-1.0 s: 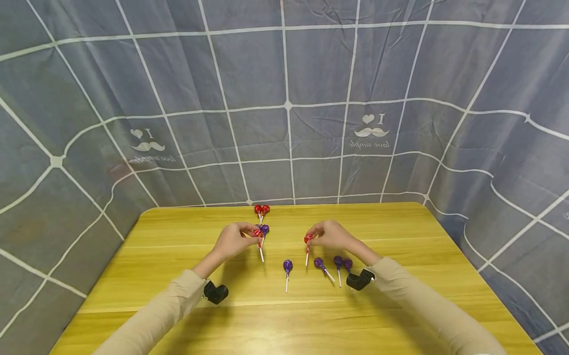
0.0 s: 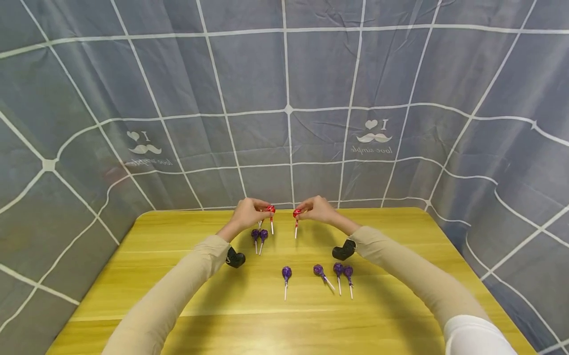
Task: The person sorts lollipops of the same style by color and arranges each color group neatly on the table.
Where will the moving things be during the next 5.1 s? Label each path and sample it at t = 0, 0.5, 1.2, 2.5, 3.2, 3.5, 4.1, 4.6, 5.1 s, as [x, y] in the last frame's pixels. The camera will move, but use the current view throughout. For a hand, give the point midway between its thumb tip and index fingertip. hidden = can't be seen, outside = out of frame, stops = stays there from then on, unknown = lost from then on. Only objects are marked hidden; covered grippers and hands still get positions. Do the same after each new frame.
red lollipop: [271, 215] [274, 214] [278, 212] [283, 215] stops
left hand: [268, 210] [271, 208] [276, 207] [279, 213] stops

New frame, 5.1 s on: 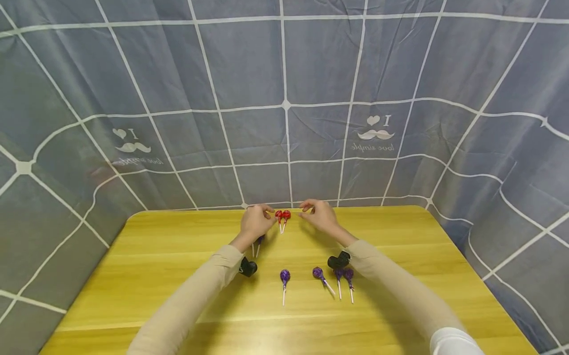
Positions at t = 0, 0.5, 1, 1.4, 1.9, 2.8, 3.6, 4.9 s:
left hand: [273, 215] [273, 226] [275, 247] [277, 264] [282, 273] stops
right hand: [296, 211] [306, 225] [309, 247] [309, 263] [311, 271] [311, 279] [310, 280] [311, 267]

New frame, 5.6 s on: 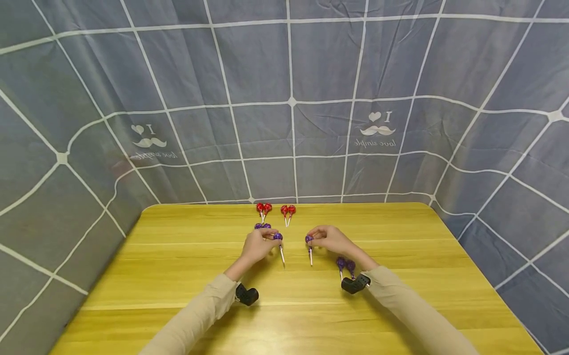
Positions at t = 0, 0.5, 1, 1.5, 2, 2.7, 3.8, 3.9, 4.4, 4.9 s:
purple lollipop: [279, 245] [280, 235] [283, 231] stops
purple lollipop: [310, 246] [298, 234] [293, 231] stops
left hand: [276, 237] [277, 229] [279, 226] stops
right hand: [305, 241] [296, 230] [291, 227] [290, 228] [289, 229] [289, 230] [289, 229] [289, 229] [292, 228] [308, 225]

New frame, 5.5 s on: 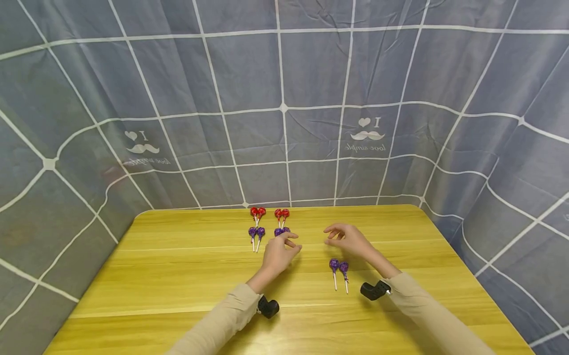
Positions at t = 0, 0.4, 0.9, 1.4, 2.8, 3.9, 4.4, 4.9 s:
purple lollipop: [334, 270] [334, 270] [334, 270] [334, 268] [332, 268] [318, 258] [308, 239] [307, 234]
purple lollipop: [344, 272] [344, 272] [344, 272] [345, 270] [342, 269] [335, 262] [323, 242] [317, 234]
left hand: [297, 242] [316, 251] [334, 258] [337, 263] [333, 263] [318, 252] [306, 233] [305, 228]
right hand: [323, 238] [338, 250] [343, 263] [341, 266] [338, 267] [330, 256] [319, 238] [313, 229]

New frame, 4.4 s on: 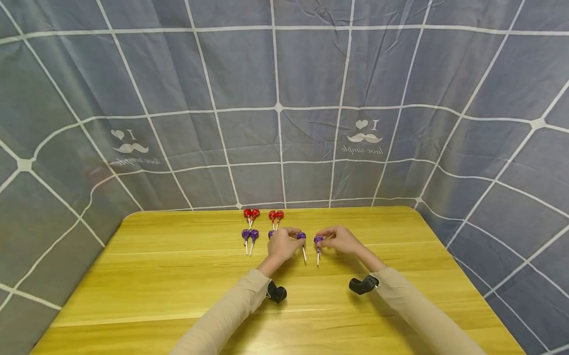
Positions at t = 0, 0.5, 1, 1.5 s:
purple lollipop: [318, 246] [312, 237] stops
right hand: [314, 241] [308, 232] stops

